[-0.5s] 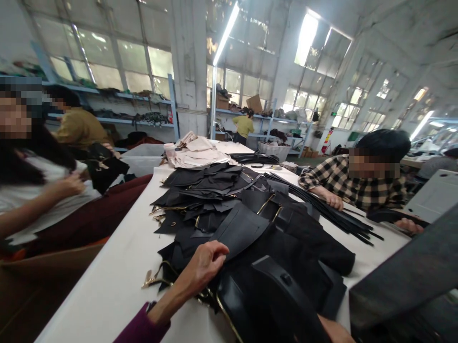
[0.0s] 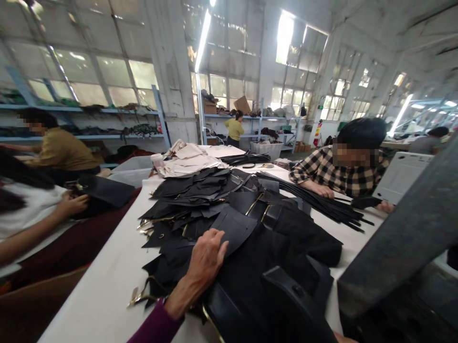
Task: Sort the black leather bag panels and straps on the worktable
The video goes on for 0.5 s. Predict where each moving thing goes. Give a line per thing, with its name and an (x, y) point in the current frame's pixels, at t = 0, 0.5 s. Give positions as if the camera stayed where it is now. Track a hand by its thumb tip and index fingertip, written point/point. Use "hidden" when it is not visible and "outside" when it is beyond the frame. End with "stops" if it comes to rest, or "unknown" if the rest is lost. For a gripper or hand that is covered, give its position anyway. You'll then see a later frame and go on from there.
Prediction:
black bag panel with gold zipper: (233, 252) (221, 261)
left hand: (225, 243)/(225, 236) (229, 279)/(239, 262)

